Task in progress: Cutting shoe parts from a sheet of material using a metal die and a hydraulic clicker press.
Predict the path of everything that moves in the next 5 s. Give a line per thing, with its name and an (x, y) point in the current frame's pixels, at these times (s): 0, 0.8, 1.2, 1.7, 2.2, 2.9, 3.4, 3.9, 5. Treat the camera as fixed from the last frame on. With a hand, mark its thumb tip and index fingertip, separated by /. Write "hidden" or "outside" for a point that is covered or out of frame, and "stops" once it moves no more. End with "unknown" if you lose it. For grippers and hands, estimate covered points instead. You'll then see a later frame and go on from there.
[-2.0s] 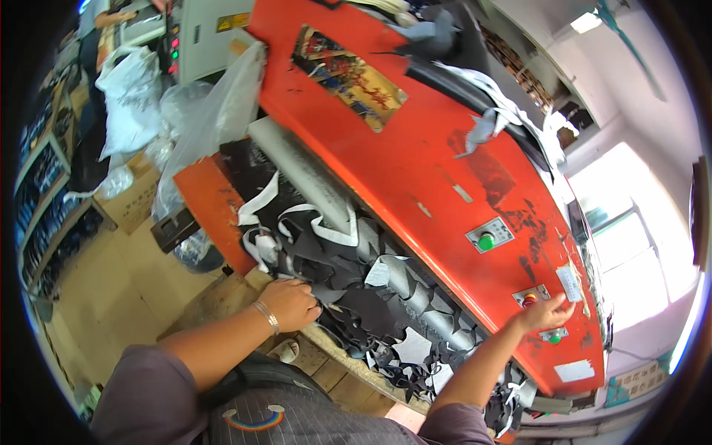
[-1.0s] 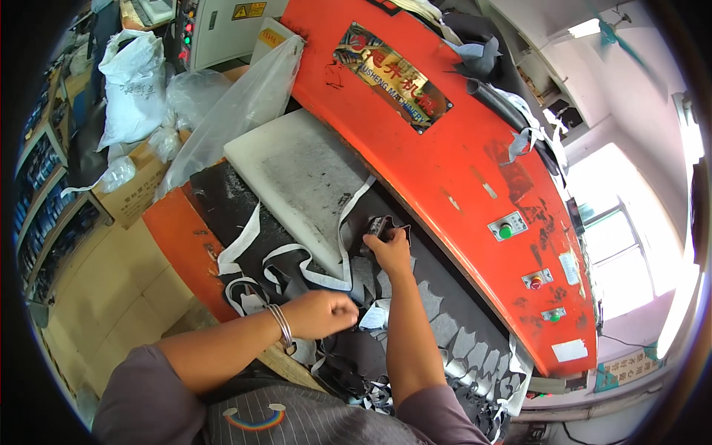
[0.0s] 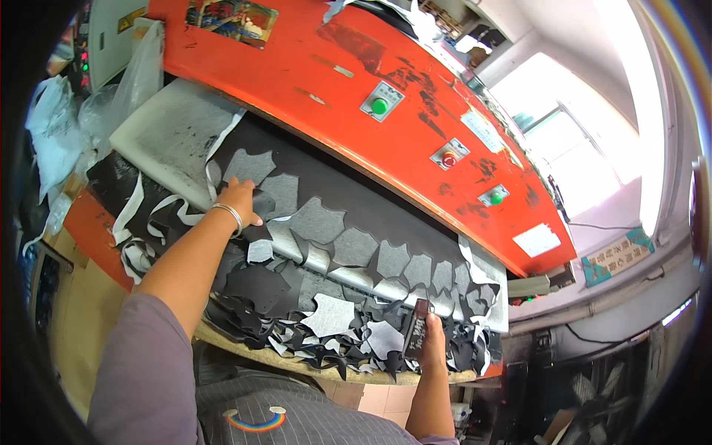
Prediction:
metal cutting die: (417, 330) (248, 134) (241, 131) (253, 129) (254, 131) (253, 129) (252, 132) hidden hidden
sliding press tray with white cutting board: (317, 211) (317, 211) (317, 211) (317, 211) (317, 211) (317, 211) (317, 211) (317, 211) (306, 201)
left hand: (260, 225)/(248, 192) (214, 158)/(220, 132) (220, 154)/(221, 123) (234, 149)/(225, 121) (227, 148)/(224, 119) (220, 147)/(221, 121) (222, 147)/(222, 121) (333, 137)/(340, 131) (198, 271)/(190, 280)
right hand: (425, 317)/(423, 312) (253, 155)/(246, 157) (251, 149)/(256, 132) (259, 153)/(282, 133) (260, 153)/(284, 133) (260, 152)/(281, 136) (262, 154)/(284, 137) (495, 192)/(504, 205) (493, 110)/(503, 101)

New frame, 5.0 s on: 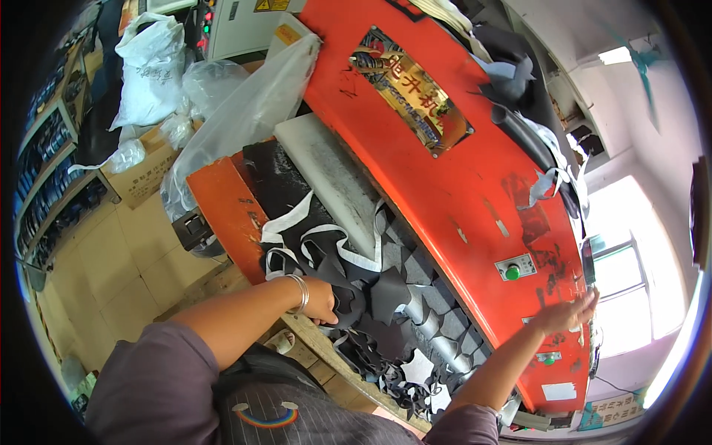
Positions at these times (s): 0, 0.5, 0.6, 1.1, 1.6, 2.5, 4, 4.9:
metal cutting die: hidden hidden hidden (421, 197) (427, 293) (458, 404) stops
stack of black cut pieces: (382, 334) (382, 334) (382, 334) (382, 334) (382, 334) (382, 334) (396, 284) (425, 279)
white star-shaped cut piece: (441, 397) (441, 397) (441, 397) (441, 397) (441, 397) (441, 397) (426, 392) (424, 386)
sliding press tray with white cutting board: (400, 261) (404, 242) (404, 242) (400, 245) (399, 274) stops
left hand: (337, 322)/(319, 322) (333, 318)/(314, 318) (340, 315)/(316, 318) (368, 286)/(362, 280) (416, 258)/(433, 235) (434, 198)/(429, 192) (382, 268)/(390, 256) (424, 282)/(426, 254)
right hand: (588, 296)/(595, 289) (432, 200)/(435, 195) (416, 192)/(426, 187) (406, 202)/(426, 203) (429, 298)/(433, 289) (443, 403)/(464, 401) (431, 396)/(448, 387) (428, 395)/(446, 390)

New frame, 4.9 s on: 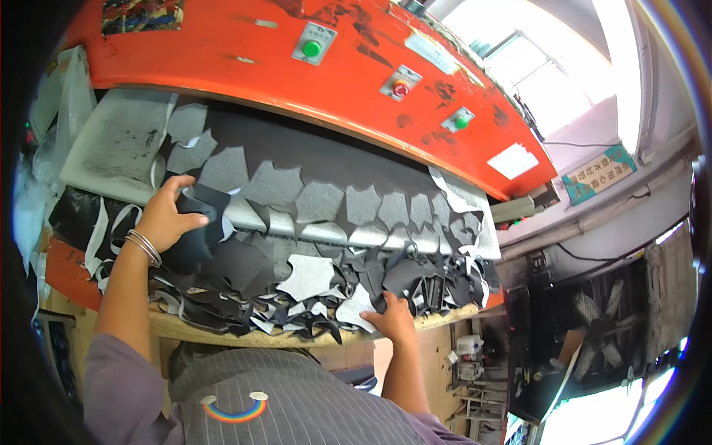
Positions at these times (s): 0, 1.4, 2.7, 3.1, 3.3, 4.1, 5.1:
metal cutting die: (428, 294) (428, 294) (428, 294) (436, 287) (440, 284) (483, 278) (483, 278)
stack of black cut pieces: (200, 220) (76, 221) (379, 251) (393, 276) (392, 274) (436, 289) (465, 320)
white star-shaped cut piece: (356, 308) (302, 294) (395, 275) (383, 261) (380, 257) hidden (427, 287)
white star-shaped cut piece: (308, 277) (308, 277) (308, 277) (348, 301) (348, 304) hidden (354, 255)
dark gray cut pieces: (403, 276) (403, 276) (403, 276) (403, 276) (403, 276) (414, 284) (424, 291)
left hand: (202, 225)/(190, 191) (80, 214)/(86, 198) (334, 272)/(323, 250) (373, 283)/(363, 256) (373, 281)/(362, 256) (405, 298)/(391, 278) (432, 315)/(415, 309)
right hand: (363, 319)/(388, 297) (304, 300)/(312, 281) (434, 293)/(443, 266) (421, 302)/(434, 275) (447, 290)/(451, 270) (449, 297)/(452, 266) (446, 299)/(440, 284)

